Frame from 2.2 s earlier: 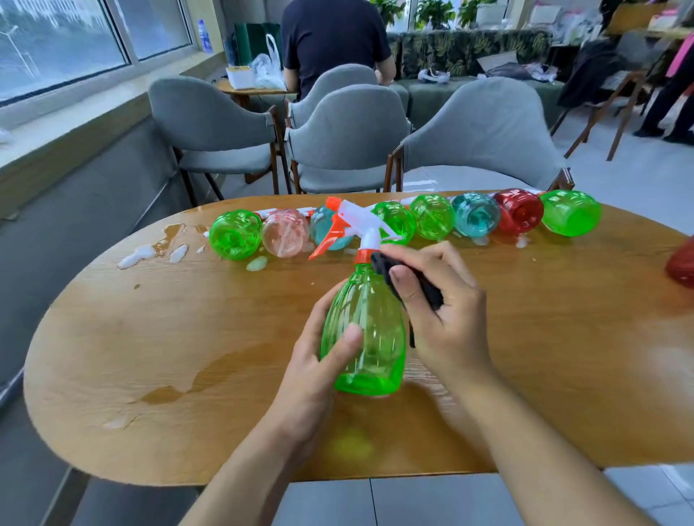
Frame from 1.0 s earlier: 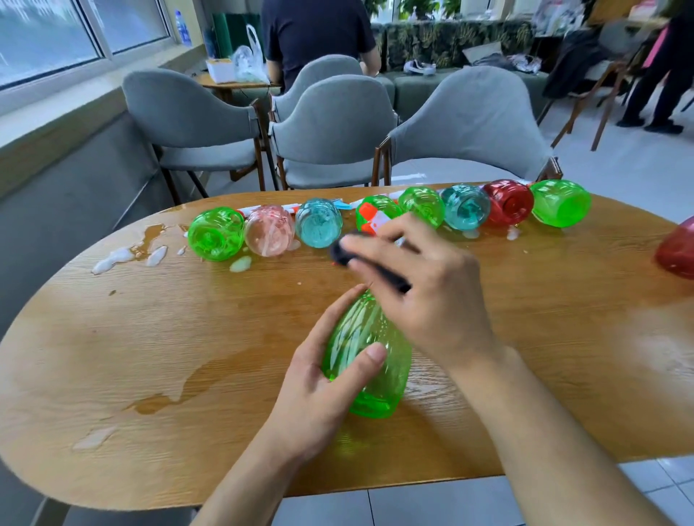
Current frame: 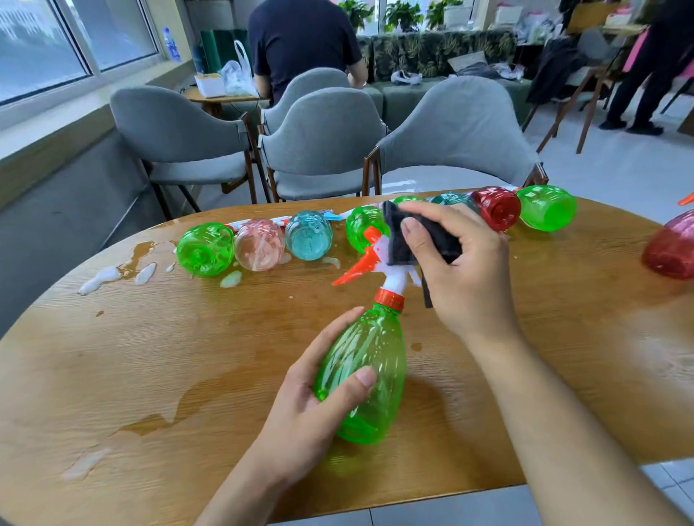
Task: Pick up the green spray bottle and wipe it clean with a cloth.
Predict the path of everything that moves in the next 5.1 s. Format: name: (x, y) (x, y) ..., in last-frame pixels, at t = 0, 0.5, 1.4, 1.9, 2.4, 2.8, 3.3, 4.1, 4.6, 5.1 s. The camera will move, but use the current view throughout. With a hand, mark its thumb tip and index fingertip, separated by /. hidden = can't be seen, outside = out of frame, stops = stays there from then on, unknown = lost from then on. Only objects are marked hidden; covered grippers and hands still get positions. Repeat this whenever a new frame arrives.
green spray bottle: (369, 349) (369, 347) (363, 346) (353, 339) (343, 325) (318, 290) (316, 293) (318, 309) (336, 321) (341, 321)
dark grey cloth: (423, 239) (431, 245) (398, 248) (424, 250) (416, 266) (373, 303) (377, 306) (380, 285) (363, 278) (402, 260)
left hand: (373, 377)/(366, 313) (368, 375)/(367, 311) (371, 369)/(361, 311) (350, 363)/(346, 302) (345, 348)/(336, 288) (311, 309)/(294, 267) (331, 328)/(302, 280) (345, 338)/(302, 283) (365, 351)/(320, 292) (368, 360)/(326, 299)
right hand: (413, 221)/(404, 207) (417, 225)/(406, 218) (385, 238)/(381, 220) (406, 231)/(397, 224) (401, 244)/(393, 235) (369, 274)/(349, 265) (372, 273)/(350, 264) (371, 259)/(362, 241) (345, 271)/(344, 253) (387, 246)/(386, 229)

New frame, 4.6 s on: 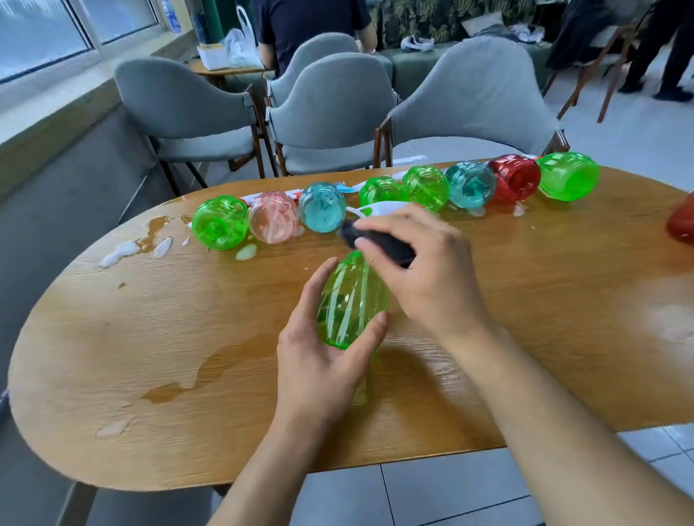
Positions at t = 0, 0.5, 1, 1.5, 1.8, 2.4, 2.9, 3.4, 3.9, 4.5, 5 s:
green spray bottle: (355, 287) (360, 287) (351, 287) (340, 285) (339, 284) (357, 290) (365, 301) (360, 298) (324, 278) (345, 285) (317, 273)
dark grey cloth: (382, 244) (421, 226) (399, 233) (420, 235) (417, 237) (439, 221) (428, 238) (438, 237) (395, 250) (382, 249) (352, 290)
left hand: (385, 316)/(339, 259) (387, 324)/(344, 266) (374, 320)/(334, 265) (364, 311)/(325, 261) (361, 312)/(324, 261) (379, 329)/(341, 264) (380, 335)/(349, 274) (378, 330)/(344, 270) (346, 293)/(310, 258) (384, 338)/(321, 242) (367, 300)/(305, 227)
right hand: (363, 238)/(363, 220) (406, 212)/(404, 195) (385, 228)/(382, 212) (406, 227)/(403, 218) (404, 229)/(402, 216) (429, 204)/(419, 197) (421, 210)/(409, 214) (434, 210)/(422, 216) (385, 221)/(366, 215) (371, 226)/(351, 225) (339, 276)/(333, 249)

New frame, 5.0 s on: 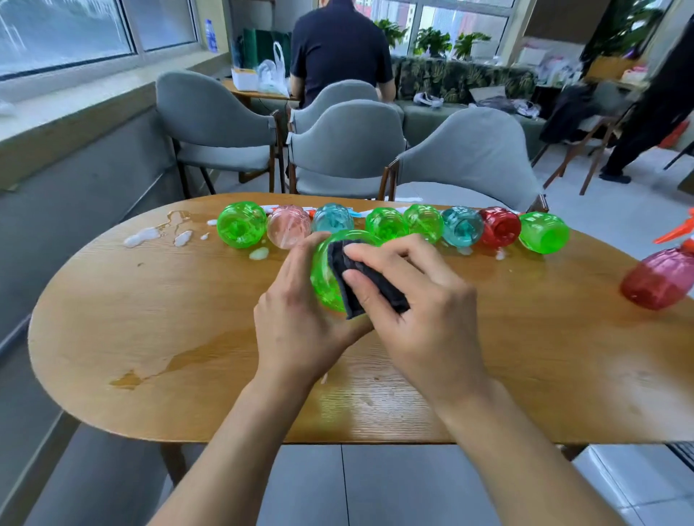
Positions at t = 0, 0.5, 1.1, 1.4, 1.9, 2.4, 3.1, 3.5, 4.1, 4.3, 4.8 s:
green spray bottle: (336, 269) (343, 269) (337, 281) (343, 282) (345, 276) (343, 260) (536, 294) (611, 344) (644, 300) (652, 298) (657, 302)
dark grey cloth: (367, 282) (351, 309) (354, 290) (371, 288) (393, 276) (404, 298) (629, 342) outside outside outside outside
left hand: (374, 294)/(331, 232) (363, 307)/(325, 244) (374, 312)/(330, 248) (379, 315)/(332, 247) (370, 307)/(319, 235) (372, 288)/(325, 229) (585, 345)/(557, 267) (667, 385)/(645, 316) (679, 326)/(655, 283) (691, 310)/(660, 273) (632, 280)/(622, 289)
right hand: (359, 269)/(356, 250) (353, 302)/(345, 285) (352, 279)/(347, 259) (364, 274)/(359, 254) (380, 243)/(374, 234) (392, 270)/(385, 264) (623, 307)/(615, 297) outside outside outside outside/(689, 274)

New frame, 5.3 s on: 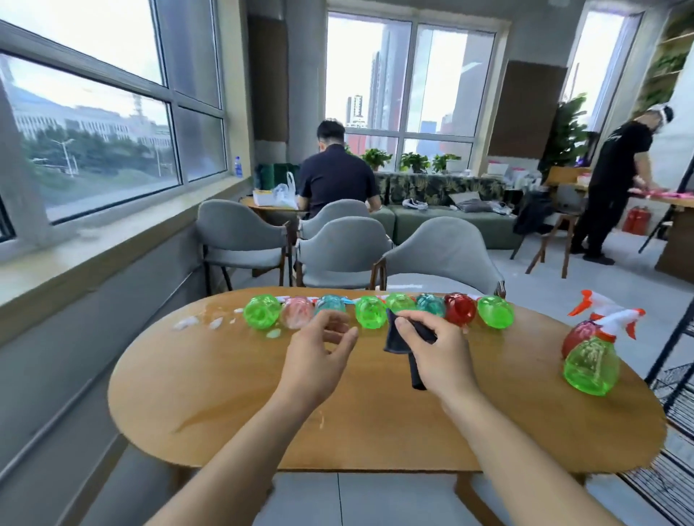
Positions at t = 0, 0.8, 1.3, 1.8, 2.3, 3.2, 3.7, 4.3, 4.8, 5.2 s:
green spray bottle: (262, 311) (262, 311) (264, 311) (252, 278) (318, 285) (357, 342) (336, 331) stops
dark grey cloth: (406, 342) (304, 319) (295, 321) (306, 316) (354, 332) (378, 325) (345, 345) (355, 344) (355, 342) (378, 331)
left hand: (355, 328)/(349, 320) (270, 317)/(260, 302) (275, 327)/(265, 293) (258, 286)/(235, 275) (314, 316)/(313, 293) (353, 347)/(351, 326) (327, 331)/(328, 316) (321, 331)/(323, 319) stops
right hand: (400, 321)/(396, 317) (299, 307)/(295, 304) (291, 309)/(288, 306) (301, 304)/(296, 298) (350, 320)/(344, 309) (382, 315)/(368, 311) (352, 335)/(338, 339) (344, 336)/(341, 330) (344, 332)/(343, 326) (367, 328)/(373, 318)

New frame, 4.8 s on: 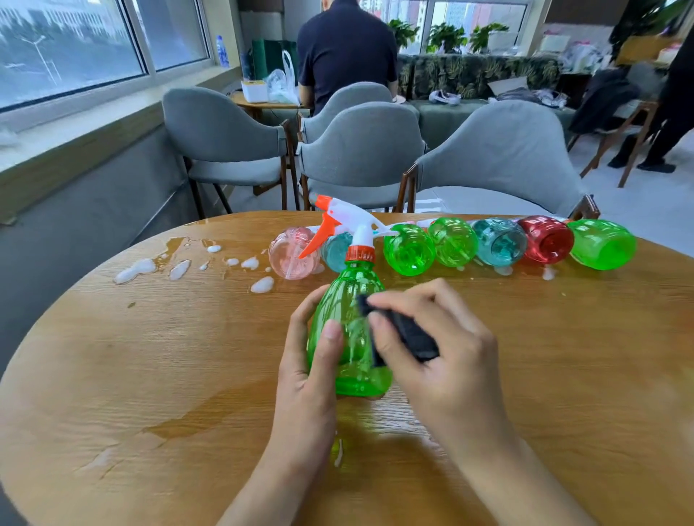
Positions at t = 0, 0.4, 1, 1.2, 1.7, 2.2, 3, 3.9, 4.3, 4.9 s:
green spray bottle: (351, 309) (352, 311) (342, 305) (341, 306) (341, 304) (336, 301) (368, 316) (343, 296) (345, 302) (349, 312)
dark grey cloth: (401, 333) (443, 305) (388, 325) (372, 336) (386, 333) (372, 333) (408, 312) (349, 336) (392, 342) (372, 306)
left hand: (343, 322)/(338, 287) (339, 319)/(332, 286) (331, 320)/(325, 282) (346, 323)/(336, 289) (329, 320)/(326, 283) (332, 322)/(327, 287) (370, 339)/(363, 296) (336, 321)/(340, 292) (301, 303)/(322, 280) (351, 313)/(343, 284)
right hand: (379, 313)/(375, 300) (419, 298)/(432, 280) (384, 320)/(387, 268) (368, 328)/(352, 288) (367, 348)/(370, 301) (356, 343)/(349, 305) (395, 295)/(383, 276) (352, 342)/(336, 294) (396, 319)/(385, 281) (375, 304)/(361, 264)

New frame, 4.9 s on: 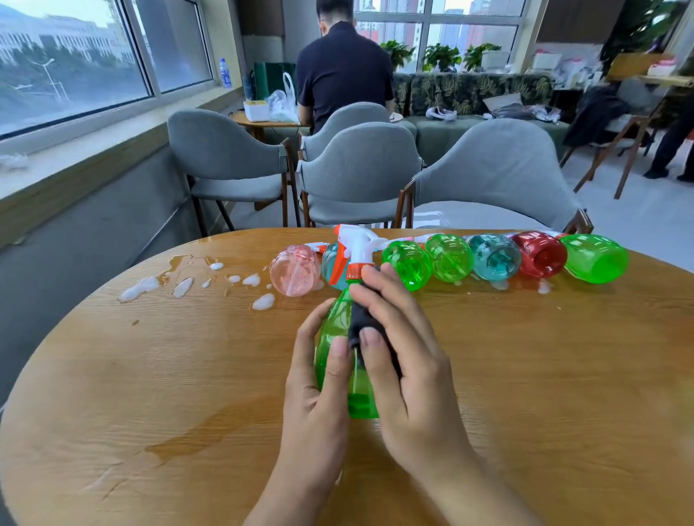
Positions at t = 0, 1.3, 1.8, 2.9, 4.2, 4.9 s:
green spray bottle: (347, 331) (328, 320) (350, 330) (360, 337) (366, 334) (366, 343)
dark grey cloth: (369, 325) (366, 359) (390, 337) (400, 334) (424, 331) (394, 327)
left hand: (349, 332)/(341, 303) (300, 324)/(302, 284) (323, 329)/(325, 294) (345, 341)/(342, 303) (332, 331)/(347, 297) (344, 336)/(351, 293)
right hand: (371, 323)/(358, 284) (365, 361)/(360, 316) (395, 336)/(383, 301) (385, 323)/(384, 290) (405, 313)/(403, 298) (380, 322)/(368, 303)

